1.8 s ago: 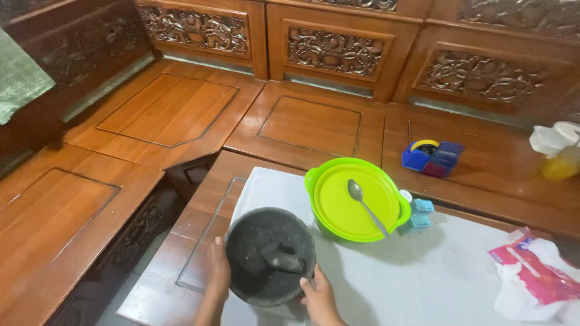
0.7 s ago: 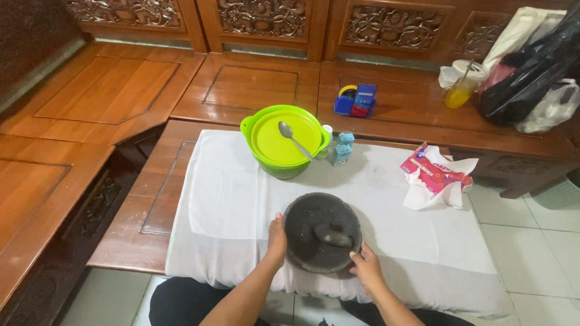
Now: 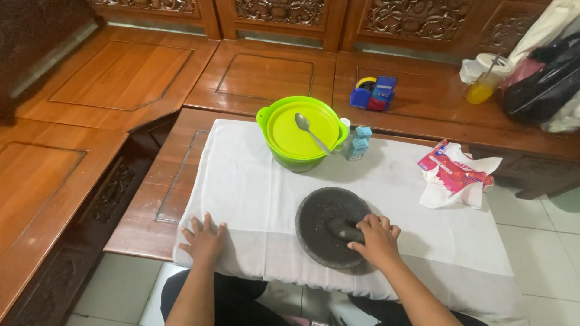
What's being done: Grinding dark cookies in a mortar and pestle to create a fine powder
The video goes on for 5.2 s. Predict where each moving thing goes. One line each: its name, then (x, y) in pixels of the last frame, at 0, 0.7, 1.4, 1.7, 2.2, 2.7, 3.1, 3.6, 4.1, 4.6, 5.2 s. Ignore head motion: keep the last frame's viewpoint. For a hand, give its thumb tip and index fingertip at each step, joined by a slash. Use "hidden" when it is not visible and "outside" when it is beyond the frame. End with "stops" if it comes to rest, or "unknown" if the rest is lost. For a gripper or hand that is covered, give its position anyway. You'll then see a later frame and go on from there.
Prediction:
stone pestle: (346, 232) (361, 222) stops
bright green handled bowl of cookies: (302, 135) (302, 135) (298, 130) (298, 126) (275, 118) (226, 166) (224, 181) (251, 184) (257, 186) (264, 198) (262, 199)
round lime green lid: (303, 129) (303, 129) (300, 127) (298, 122) (278, 114) (229, 162) (228, 177) (257, 182) (263, 184) (265, 194) (262, 195)
metal spoon: (311, 132) (311, 132) (307, 131) (308, 127) (284, 118) (208, 181) (208, 196) (232, 198) (238, 200) (242, 208) (268, 186)
translucent green bowl of dark powder: (298, 164) (298, 164) (298, 164) (298, 164) (298, 164) (296, 131) (316, 141) (407, 182) (409, 190) stops
left hand: (223, 224)/(206, 214) (271, 174)/(260, 168) (265, 128)/(253, 132) (265, 135)/(258, 127) (239, 142)/(230, 132) (191, 203)/(184, 190) (190, 218)/(185, 208) (212, 216)/(206, 204) (219, 216)/(213, 205) (232, 225)/(222, 212) (232, 227)/(223, 213)
right hand: (352, 246)/(360, 228) (373, 213)/(368, 230) (348, 152)/(348, 153) (334, 136)/(337, 134) (330, 127)/(330, 126) (316, 159)/(313, 161) (340, 171)/(337, 169) (421, 214)/(419, 208) (436, 213)/(428, 226) (261, 219)/(270, 212) (289, 196)/(292, 199)

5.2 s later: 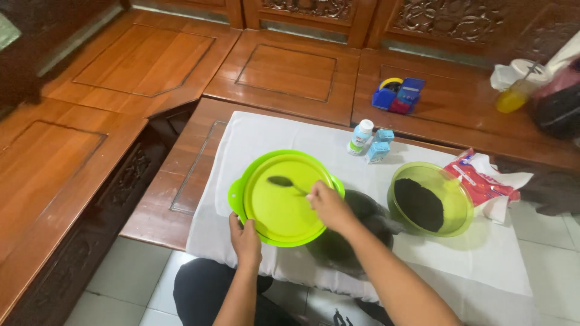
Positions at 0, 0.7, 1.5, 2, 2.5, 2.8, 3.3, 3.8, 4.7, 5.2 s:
bright green handled bowl of cookies: (285, 198) (280, 193) (316, 200) (271, 195) (230, 190) (246, 193) (283, 194) (308, 202) (307, 204) (309, 189)
round lime green lid: (288, 197) (298, 191) (359, 196) (360, 152) (325, 148) stops
metal spoon: (292, 186) (438, 221) (448, 231) (448, 231) (448, 231) (448, 231) (448, 231) (434, 224) (455, 232) (387, 210)
left hand: (252, 223)/(243, 208) (245, 220)/(238, 206) (276, 218)/(271, 202) (236, 223)/(231, 210) (200, 223)/(189, 213) (214, 224)/(206, 213) (247, 222)/(248, 211) (273, 227)/(270, 210) (276, 225)/(266, 210) (279, 222)/(265, 202)
right hand: (311, 197)/(314, 200) (452, 234)/(446, 229) (367, 202)/(374, 190) (385, 173)/(382, 174) (349, 170)/(348, 170) (351, 175)/(354, 173) (411, 219)/(418, 234) (443, 230)/(444, 224) (467, 248)/(463, 244) (397, 229)/(393, 215)

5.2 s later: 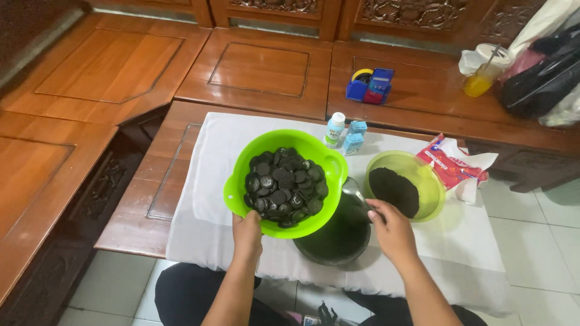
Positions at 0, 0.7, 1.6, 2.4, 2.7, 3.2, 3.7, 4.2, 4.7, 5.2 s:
bright green handled bowl of cookies: (285, 184) (289, 191) (288, 191) (281, 193) (280, 195) (283, 194) (285, 193) (280, 190) stops
metal spoon: (361, 197) (321, 196) (315, 204) (314, 210) (313, 210) (311, 203) (309, 206) (310, 210) (324, 196) (321, 200)
left hand: (257, 219)/(243, 200) (255, 211)/(245, 201) (255, 207)/(241, 198) (245, 204)/(229, 202) (243, 205)/(227, 203) (253, 211)/(229, 203) (256, 222)/(241, 205) stops
right hand: (370, 215)/(366, 202) (337, 211)/(327, 203) (333, 217)/(324, 213) (333, 225)/(325, 217) (332, 226)/(324, 218) (331, 220)/(321, 211) (332, 218)/(320, 213) (336, 217)/(323, 214) (347, 208)/(336, 202) (344, 207)/(332, 205)

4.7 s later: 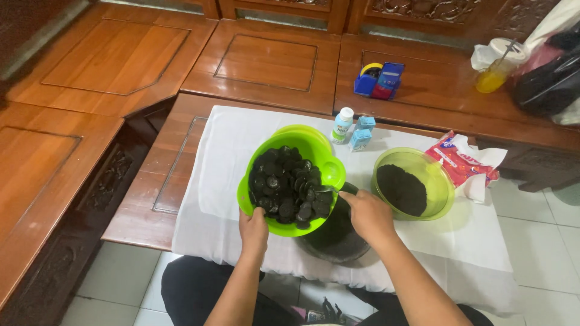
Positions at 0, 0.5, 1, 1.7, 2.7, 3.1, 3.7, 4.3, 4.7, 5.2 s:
metal spoon: (331, 190) (328, 195) (333, 202) (325, 197) (327, 205) (343, 210) (316, 200) (327, 206) (348, 202) (329, 196)
right hand: (354, 203)/(343, 197) (351, 202)/(339, 200) (359, 211)/(344, 207) (349, 212)/(336, 204) (352, 213)/(337, 210) (371, 223)/(355, 217) (340, 210)/(326, 206) (352, 212)/(337, 210) (377, 218)/(361, 211) (353, 207)/(337, 201)

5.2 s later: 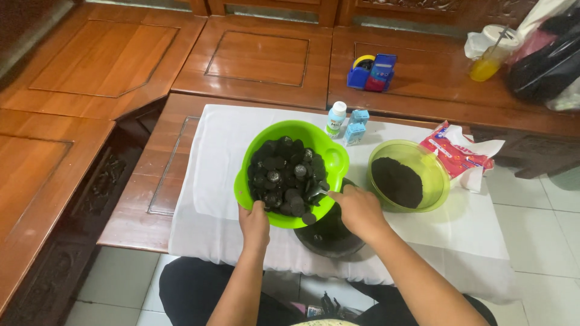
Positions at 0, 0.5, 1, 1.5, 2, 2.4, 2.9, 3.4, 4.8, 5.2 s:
bright green handled bowl of cookies: (291, 175) (287, 173) (272, 166) (276, 169) (272, 166) (257, 166) (263, 170) (253, 170) (226, 164) (234, 156)
round lime green lid: (309, 145) (309, 145) (309, 145) (309, 145) (309, 145) (309, 145) (309, 145) (309, 145) (286, 138) (295, 91)
metal spoon: (323, 191) (335, 199) (356, 228) (342, 201) (348, 208) (347, 217) (341, 210) (412, 183) (411, 197) (411, 197)
left hand: (260, 205)/(248, 187) (258, 203)/(245, 185) (248, 199)/(230, 182) (254, 201)/(236, 184) (252, 200)/(232, 184) (236, 200)/(220, 189) (244, 202)/(228, 192) (235, 202)/(221, 195) (219, 209)/(204, 200) (227, 199)/(212, 189)
right hand: (348, 201)/(331, 196) (365, 210)/(348, 205) (383, 232)/(368, 229) (368, 215)/(351, 206) (380, 225)/(363, 215) (370, 227)/(357, 222) (365, 223)/(351, 215) (425, 193)/(421, 189) (316, 153)/(316, 152) (329, 121)/(332, 120)

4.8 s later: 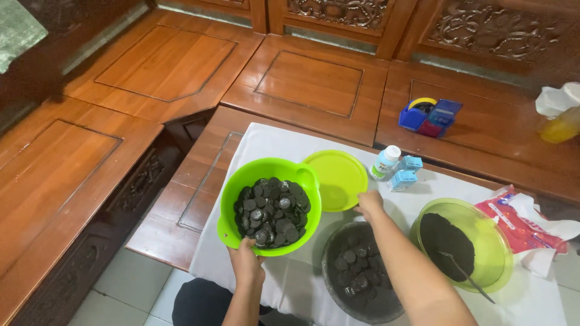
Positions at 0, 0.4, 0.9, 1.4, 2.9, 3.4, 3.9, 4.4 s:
bright green handled bowl of cookies: (270, 206) (280, 200) (326, 196) (333, 202) stops
round lime green lid: (333, 180) (360, 143) (379, 148) (338, 184) (274, 184) (269, 187) stops
metal spoon: (464, 274) (464, 274) (464, 274) (464, 274) (482, 281) (359, 208) (346, 220) (345, 222)
left hand: (251, 244)/(238, 229) (262, 235)/(247, 219) (307, 215)/(294, 204) (280, 194)/(279, 196) (244, 210)/(245, 211) (247, 215)/(248, 214) stops
right hand: (361, 196)/(361, 195) (386, 173)/(390, 173) (405, 180)/(407, 180) (372, 202)/(374, 203) (518, 295)/(498, 289) (375, 214)/(370, 212) (361, 220)/(356, 220) (360, 223)/(355, 222)

